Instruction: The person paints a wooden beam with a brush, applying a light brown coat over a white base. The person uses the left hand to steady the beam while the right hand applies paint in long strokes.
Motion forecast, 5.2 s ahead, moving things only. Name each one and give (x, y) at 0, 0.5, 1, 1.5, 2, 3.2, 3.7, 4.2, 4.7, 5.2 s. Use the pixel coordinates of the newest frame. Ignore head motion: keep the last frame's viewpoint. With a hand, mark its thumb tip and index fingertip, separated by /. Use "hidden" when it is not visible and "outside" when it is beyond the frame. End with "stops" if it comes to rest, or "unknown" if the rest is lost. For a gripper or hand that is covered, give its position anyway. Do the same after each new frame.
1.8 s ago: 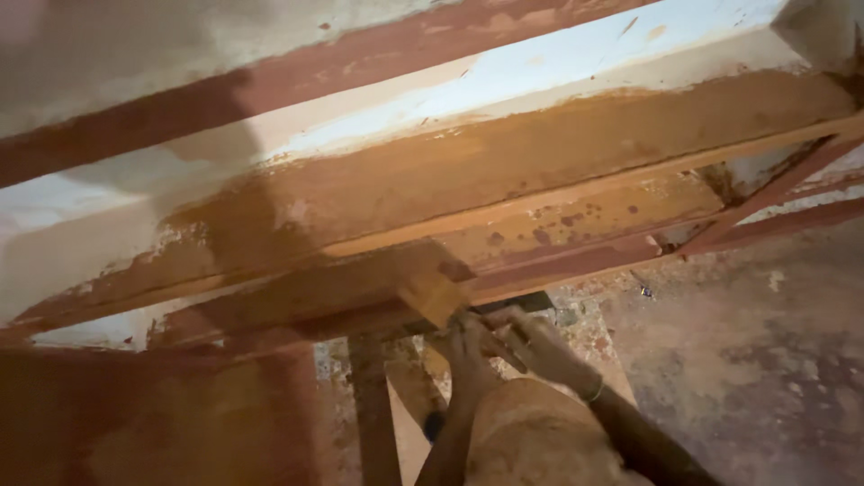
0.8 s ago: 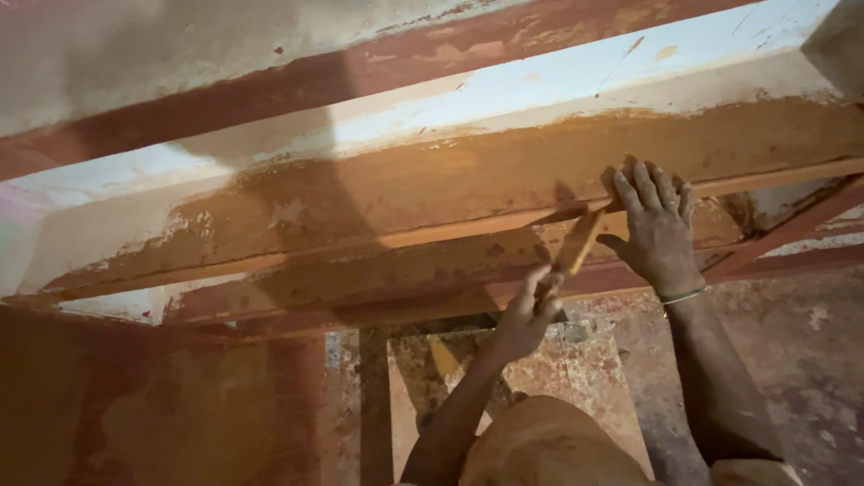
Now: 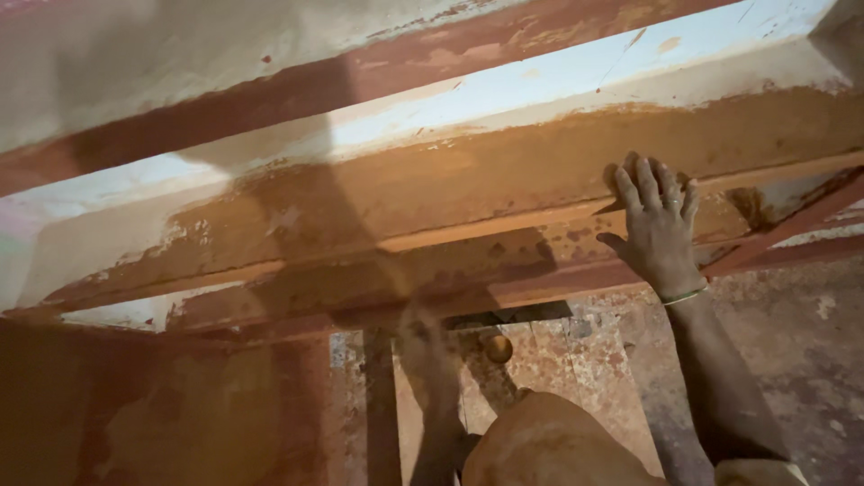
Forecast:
flat paintbrush: (405, 290) (581, 277) (412, 293) (478, 274) (447, 271) (467, 267) (345, 301) (499, 269) (415, 281) (405, 280)
left hand: (426, 317)/(422, 307) (582, 319)/(578, 296) (430, 325)/(423, 310) (489, 303)/(483, 283) (451, 312)/(446, 290) (475, 309)/(465, 281) (374, 321)/(359, 301) (502, 312)/(497, 290) (430, 312)/(417, 292) (423, 312)/(414, 295)

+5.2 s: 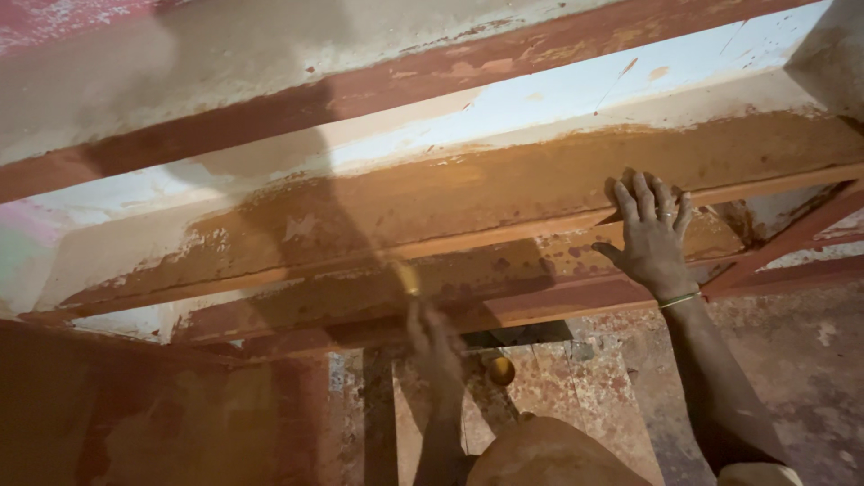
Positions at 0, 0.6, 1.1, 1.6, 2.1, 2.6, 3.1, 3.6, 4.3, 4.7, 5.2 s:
flat paintbrush: (410, 286) (468, 279) (454, 278) (580, 271) (455, 282) (428, 283) (601, 276) (493, 269) (495, 278) (538, 267) (380, 301)
left hand: (428, 316)/(419, 301) (480, 316)/(468, 295) (472, 308)/(462, 291) (568, 317)/(567, 292) (470, 315)/(456, 298) (448, 313)/(438, 299) (589, 319)/(590, 294) (503, 301)/(500, 288) (506, 309)/(503, 294) (541, 307)/(540, 292) (400, 323)/(392, 306)
right hand: (595, 249)/(619, 184) (595, 246)/(620, 183) (595, 247)/(622, 182) (609, 246)/(621, 185) (609, 247)/(621, 185) stops

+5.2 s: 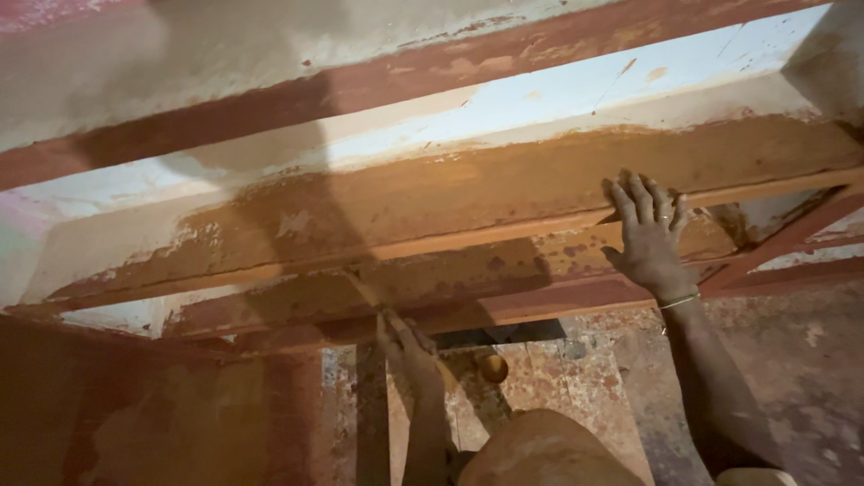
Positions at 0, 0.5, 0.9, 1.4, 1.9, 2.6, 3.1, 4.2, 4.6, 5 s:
flat paintbrush: (374, 301) (406, 287) (513, 286) (520, 292) (733, 259) (503, 286) (762, 263) (731, 260) (475, 298) (631, 277)
left hand: (394, 323)/(386, 307) (431, 314)/(416, 304) (517, 329)/(506, 307) (525, 332)/(518, 310) (463, 270)/(443, 243) (426, 251)/(414, 224) (432, 253)/(416, 226) (435, 254)/(414, 225) (436, 253)/(414, 222) (440, 259)/(412, 224)
right hand: (604, 253)/(617, 187) (602, 253)/(613, 187) (597, 246)/(617, 187) (527, 335)/(527, 317) (709, 287)/(716, 272) (514, 323)/(508, 317) (735, 297)/(760, 277) (708, 294)/(736, 273) (490, 336)/(487, 327) (616, 308)/(622, 302)

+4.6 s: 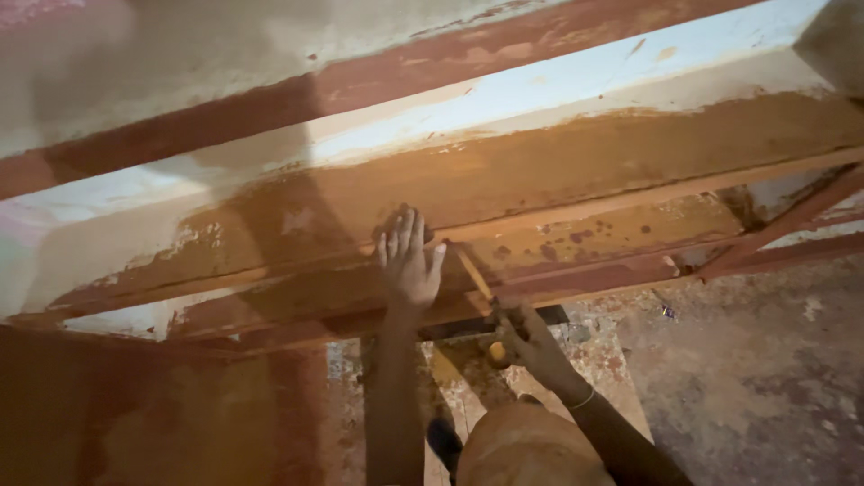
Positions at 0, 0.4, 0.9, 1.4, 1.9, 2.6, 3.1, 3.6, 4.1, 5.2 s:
flat paintbrush: (483, 288) (643, 261) (424, 277) (501, 264) (418, 275) (552, 278) (315, 314) (544, 256) (394, 278) (478, 257)
left hand: (443, 244)/(418, 213) (447, 250)/(416, 214) (381, 248)/(349, 210) (317, 248)/(295, 223) (321, 258)/(297, 226) (303, 248)/(302, 232) (305, 240)/(310, 252) (303, 237)/(308, 259) (287, 231)/(296, 251) (291, 239)/(291, 227)
right hand: (501, 326)/(497, 317) (628, 292)/(634, 286) (429, 319)/(430, 308) (507, 311)/(508, 289) (404, 329)/(398, 334) (533, 313)/(545, 291) (331, 358)/(320, 326) (551, 284)/(552, 268) (394, 321)/(389, 305) (474, 294)/(462, 290)

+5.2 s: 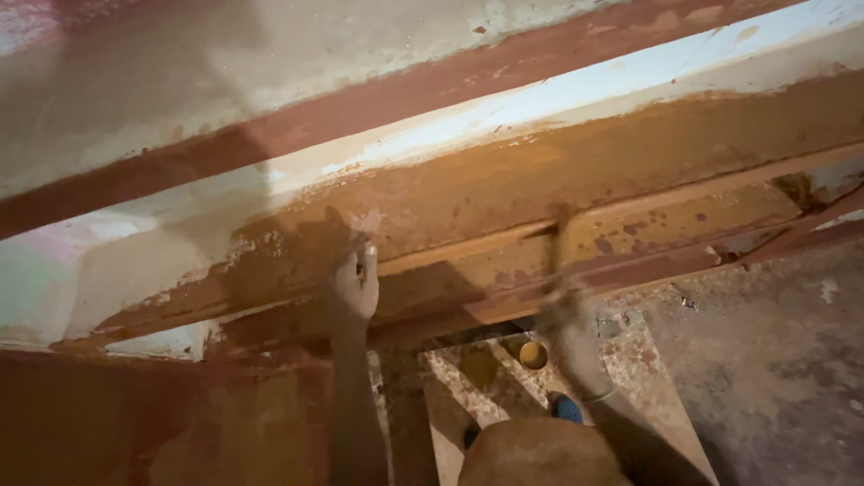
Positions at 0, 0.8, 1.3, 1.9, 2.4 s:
flat paintbrush: (559, 259) (707, 240) (474, 303) (722, 248) (472, 308)
left hand: (370, 249)/(365, 236) (449, 274)/(417, 240) (443, 271)/(416, 238) stops
right hand: (557, 297)/(544, 294) (706, 280)/(717, 257) (505, 337)/(496, 317) (691, 284)/(706, 267) (494, 342)/(488, 327)

